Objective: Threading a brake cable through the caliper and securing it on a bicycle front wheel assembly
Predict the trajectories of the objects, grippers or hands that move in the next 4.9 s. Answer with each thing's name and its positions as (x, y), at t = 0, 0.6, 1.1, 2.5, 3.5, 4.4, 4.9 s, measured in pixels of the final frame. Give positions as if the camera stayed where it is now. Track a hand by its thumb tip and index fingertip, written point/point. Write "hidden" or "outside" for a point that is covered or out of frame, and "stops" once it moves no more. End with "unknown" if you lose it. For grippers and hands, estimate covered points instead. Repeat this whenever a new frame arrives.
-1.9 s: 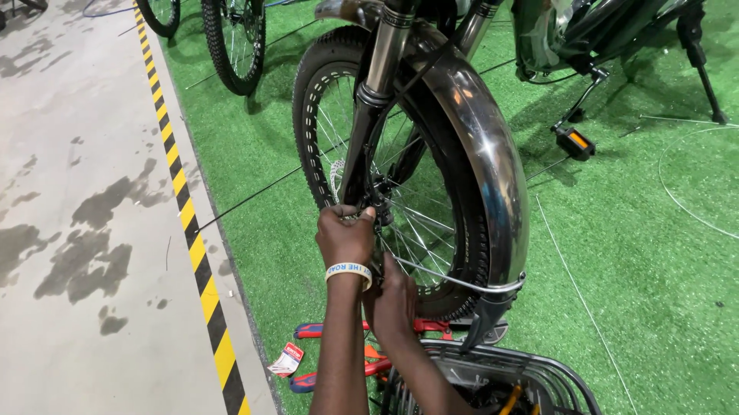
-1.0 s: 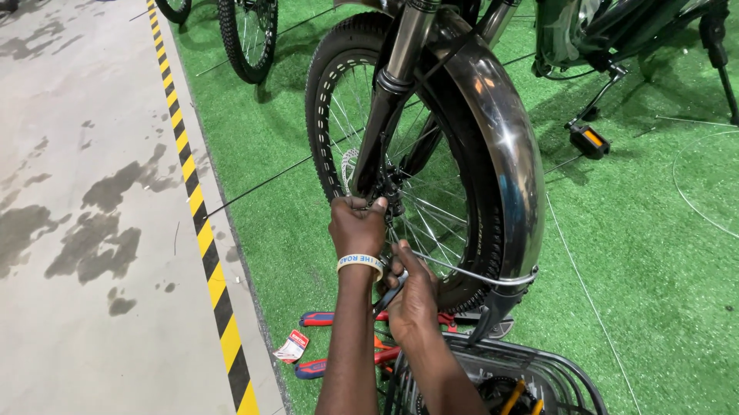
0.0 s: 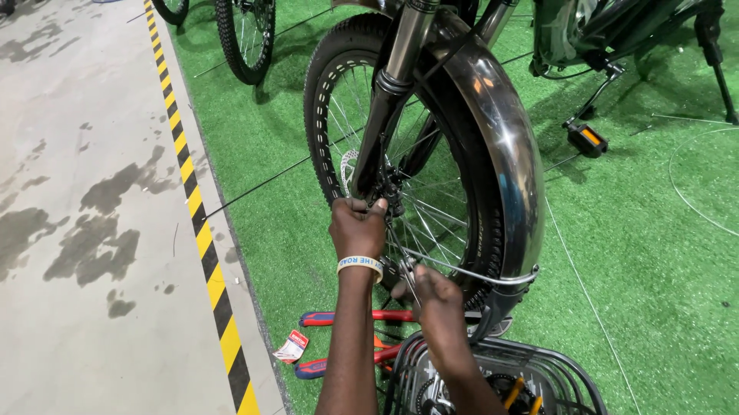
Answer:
right hand: (421, 273)/(411, 264) (426, 266)/(392, 279) (410, 276)/(399, 275) (406, 264)/(399, 269) (412, 260)/(391, 279) (407, 266)/(405, 274) (415, 252)/(398, 282)

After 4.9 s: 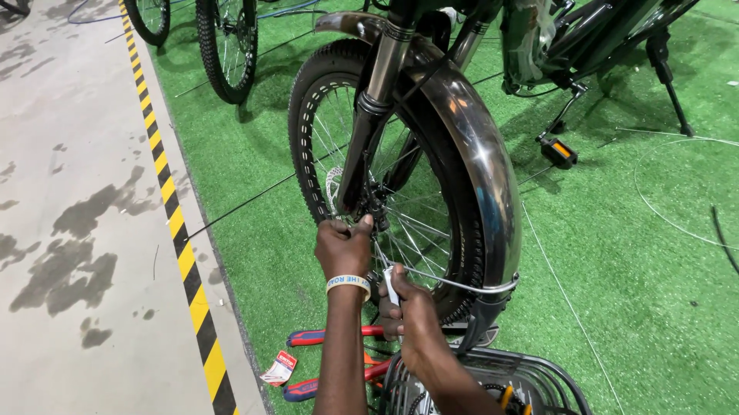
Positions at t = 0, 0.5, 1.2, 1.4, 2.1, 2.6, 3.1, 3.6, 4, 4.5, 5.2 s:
silver folding multi-tool: (393, 288) (390, 293) (387, 299) (386, 301) (388, 289) (388, 281) (361, 298) (381, 331) hidden hidden hidden
thin silver brake cable: (381, 254) (377, 258) (376, 251) (379, 251) (378, 249) (372, 246) (371, 249) (371, 261) (379, 288) (361, 263) (351, 245)
left hand: (367, 217)/(348, 232) (353, 231)/(353, 234) (380, 258)/(376, 247) (384, 255)/(380, 248) (364, 225)/(350, 218) (365, 227)/(354, 214) (361, 226)/(356, 214) (355, 249)/(348, 235) (375, 267)/(370, 258) (360, 270)/(360, 261) (338, 243)/(339, 241)
right hand: (398, 263)/(382, 294) (395, 276)/(383, 296) (384, 279)/(373, 281) (395, 267)/(379, 270) (395, 260)/(379, 267) (384, 255)/(375, 265) (389, 249)/(372, 265) (400, 266)/(386, 304) outside (378, 289)/(369, 282) (372, 253)/(384, 244)

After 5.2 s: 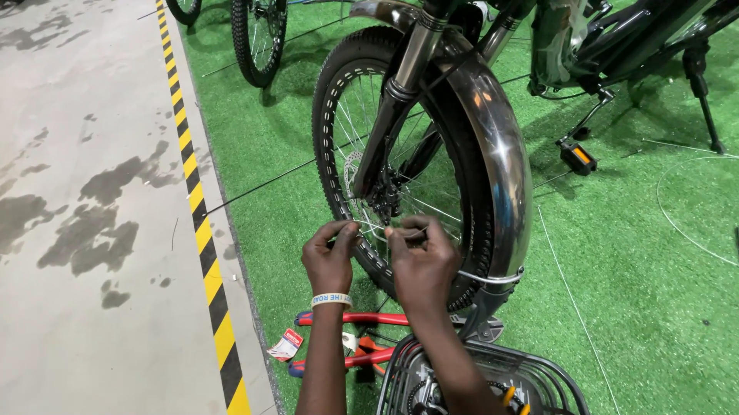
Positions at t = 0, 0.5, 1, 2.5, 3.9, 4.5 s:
thin silver brake cable: (369, 225) (374, 227) (377, 228) (376, 227) (377, 228) (383, 235)
left hand: (357, 222)/(357, 222) (361, 217)/(360, 216) (381, 236)/(378, 231) (366, 231)/(366, 230) (358, 238)/(353, 236) (381, 240)/(379, 229)
right hand: (390, 233)/(402, 225) (379, 249)/(374, 246) (380, 241)/(382, 233) (391, 247)/(380, 245) (366, 251)/(369, 248) (383, 272)/(381, 257)

